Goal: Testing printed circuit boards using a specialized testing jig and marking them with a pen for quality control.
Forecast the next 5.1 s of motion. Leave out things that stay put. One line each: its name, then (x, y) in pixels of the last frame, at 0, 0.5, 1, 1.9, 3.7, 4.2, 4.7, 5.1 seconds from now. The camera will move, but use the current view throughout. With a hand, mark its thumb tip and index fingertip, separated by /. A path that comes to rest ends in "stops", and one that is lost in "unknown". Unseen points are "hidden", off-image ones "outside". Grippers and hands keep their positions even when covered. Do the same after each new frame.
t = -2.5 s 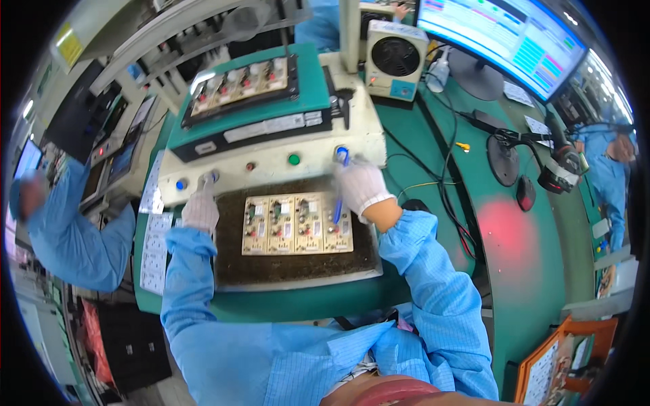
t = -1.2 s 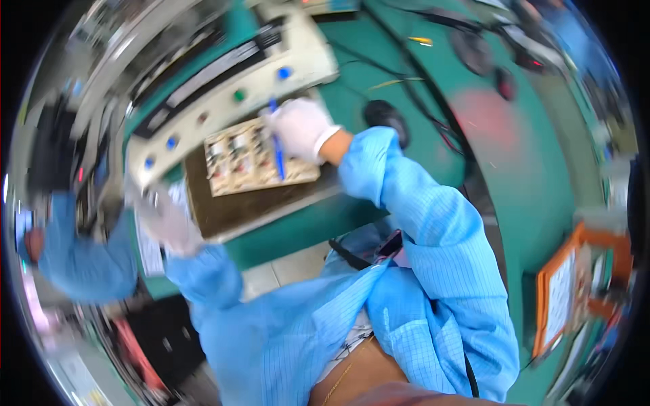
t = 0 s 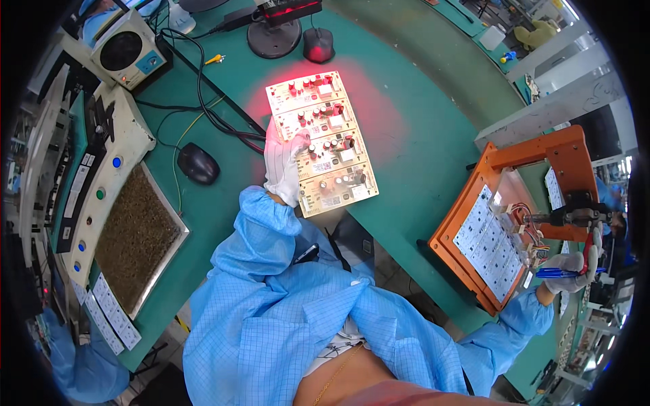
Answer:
blue pen: (559, 273) (617, 288) (502, 314) (573, 310) (368, 220) (382, 181) (497, 310) (485, 279)
four-section circuit board panel: (322, 142) (316, 131) (307, 110) (286, 75) (284, 160) (304, 175) (493, 225) (498, 248)
four-section circuit board panel: (490, 244) (490, 244) (489, 244) (593, 282) hidden hidden hidden hidden
jig clamp lever with red handle: (589, 242) (611, 242) (624, 212) (624, 212) (624, 212) (624, 212) (624, 212) (623, 224)
left hand: (305, 136)/(297, 111) (296, 125)/(291, 104) (286, 101)/(276, 71) (262, 71)/(257, 55) (278, 155)/(260, 124) (296, 176)/(278, 133) (446, 207)/(441, 122) (445, 262)/(482, 242)
right hand: (581, 261)/(596, 247) (627, 234)/(631, 214) (518, 278)/(527, 262) (583, 314)/(587, 283) (345, 181)/(344, 187) (346, 150)/(344, 141) (498, 279)/(506, 260) (486, 269)/(495, 251)

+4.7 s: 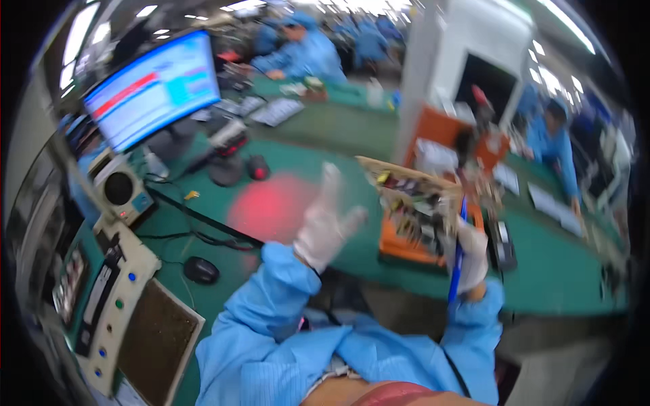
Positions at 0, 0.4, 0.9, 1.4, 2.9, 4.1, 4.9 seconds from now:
blue pen: (459, 252) (453, 254) (493, 244) hidden hidden (190, 234) (153, 288)
four-section circuit board panel: (414, 208) (447, 228) (443, 228) (432, 226) stops
four-section circuit board panel: (69, 284) (69, 284) (69, 284) (69, 284) (51, 277) (149, 337) (149, 337)
four-section circuit board panel: hidden hidden hidden hidden (391, 77) (60, 281) (60, 289)
jig clamp lever with red handle: (480, 100) (487, 109) (496, 119) (504, 130) hidden hidden hidden
left hand: (369, 215)/(335, 170) (410, 261)/(421, 227) (410, 271)/(419, 236) (214, 217)/(206, 188) (54, 295)/(51, 296) (62, 304)/(59, 301) (114, 362)/(101, 349)
right hand: (439, 231)/(435, 217) (450, 248)/(444, 231) (478, 221)/(471, 211) (509, 113)/(508, 94) (380, 89)/(385, 89) (163, 232)/(166, 229) (147, 281)/(135, 279)

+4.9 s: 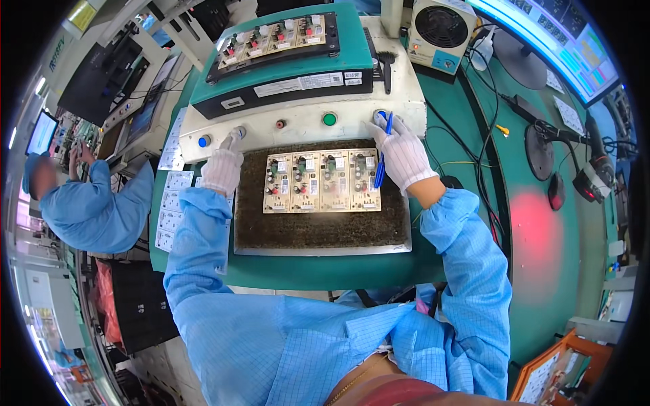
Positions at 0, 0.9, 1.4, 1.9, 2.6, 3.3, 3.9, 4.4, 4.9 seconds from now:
blue pen: (384, 150) (383, 152) (352, 162) (506, 247) hidden hidden outside hidden hidden
four-section circuit board panel: (537, 381) (537, 381) (537, 381) (537, 381) (537, 381) (537, 381) (532, 385) hidden outside
four-section circuit board panel: (322, 181) (322, 181) (320, 178) (493, 227) (537, 271) (530, 271) (533, 234) (535, 213) (509, 172)
left hand: (237, 150)/(236, 128) (240, 152)/(235, 130) (224, 148)/(231, 130) (479, 229)/(472, 173) (532, 255)/(538, 228) (528, 257)/(534, 231) (533, 212)/(537, 185) (532, 196)/(535, 179) (497, 156)/(495, 145)
right hand: (384, 137)/(373, 120) (382, 142)/(374, 129) (357, 153)/(357, 150) (496, 242)/(513, 227) unknown

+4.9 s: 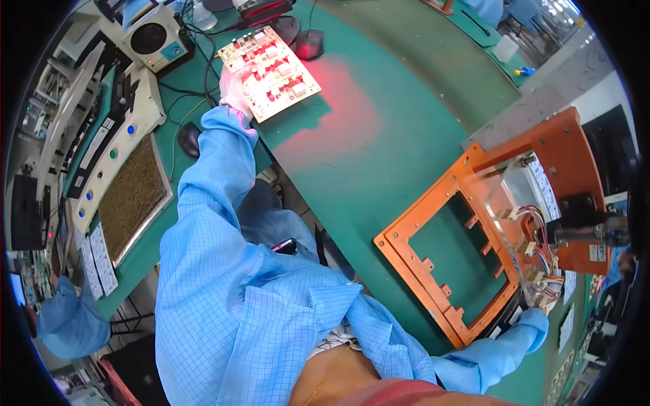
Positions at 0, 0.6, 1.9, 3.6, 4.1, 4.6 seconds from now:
blue pen: (513, 394) (522, 380) (276, 150) (624, 260) (276, 187) (148, 148)
four-section circuit board panel: (268, 73) (272, 67) (258, 143) (467, 262) stops
left hand: (249, 72)/(252, 65) (257, 60)/(260, 52) (254, 140)/(241, 103) (285, 152)/(297, 116) (99, 192)/(90, 188) (108, 204)/(107, 199)
right hand: (555, 278)/(561, 273) (542, 377)/(549, 349) (251, 115)/(259, 127) unknown

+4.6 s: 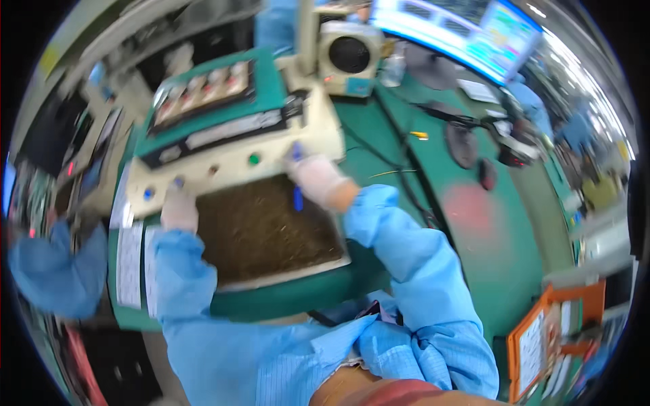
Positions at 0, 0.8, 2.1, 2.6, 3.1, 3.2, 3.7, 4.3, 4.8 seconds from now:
blue pen: (298, 178) (301, 176) (576, 374) (553, 373) (530, 371) (526, 371) outside hidden hidden
four-section circuit board panel: (531, 347) (531, 347) (531, 347) (531, 347) (531, 347) (528, 347) (542, 397) (553, 382) hidden
left hand: (185, 200)/(184, 190) (180, 193)/(173, 188) (486, 337)/(505, 322) (482, 338)/(487, 322) (480, 333)/(490, 322) (480, 332)/(488, 321) (476, 330)/(488, 322) (469, 325)/(473, 323) (490, 335)/(497, 326)
right hand: (304, 172)/(289, 161) (301, 169)/(300, 164) (590, 354)/(592, 348) unknown

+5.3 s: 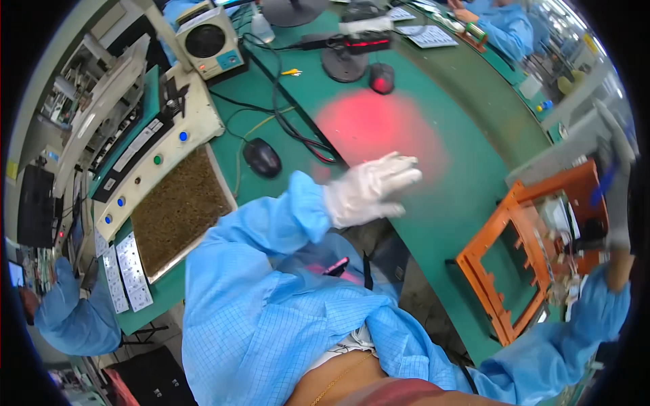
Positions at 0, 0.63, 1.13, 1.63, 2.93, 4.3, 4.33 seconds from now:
blue pen: (604, 183) hidden hidden hidden (200, 135) (205, 148) (205, 148)
four-section circuit board panel: (427, 37) (428, 35) (429, 35) (500, 29) (161, 151) (125, 128) (125, 128)
left hand: (399, 212)/(415, 176) (171, 184)/(167, 175) (180, 171)/(182, 161) (129, 161)/(126, 149) (126, 186)/(120, 172) (136, 215)/(130, 199) (136, 214)/(130, 198)
right hand: (615, 141)/(608, 110) (468, 56)/(471, 52) (440, 51)/(444, 51) (541, 67)/(538, 65) (176, 146)/(179, 130) (204, 145)/(196, 138) (203, 145)/(195, 139)

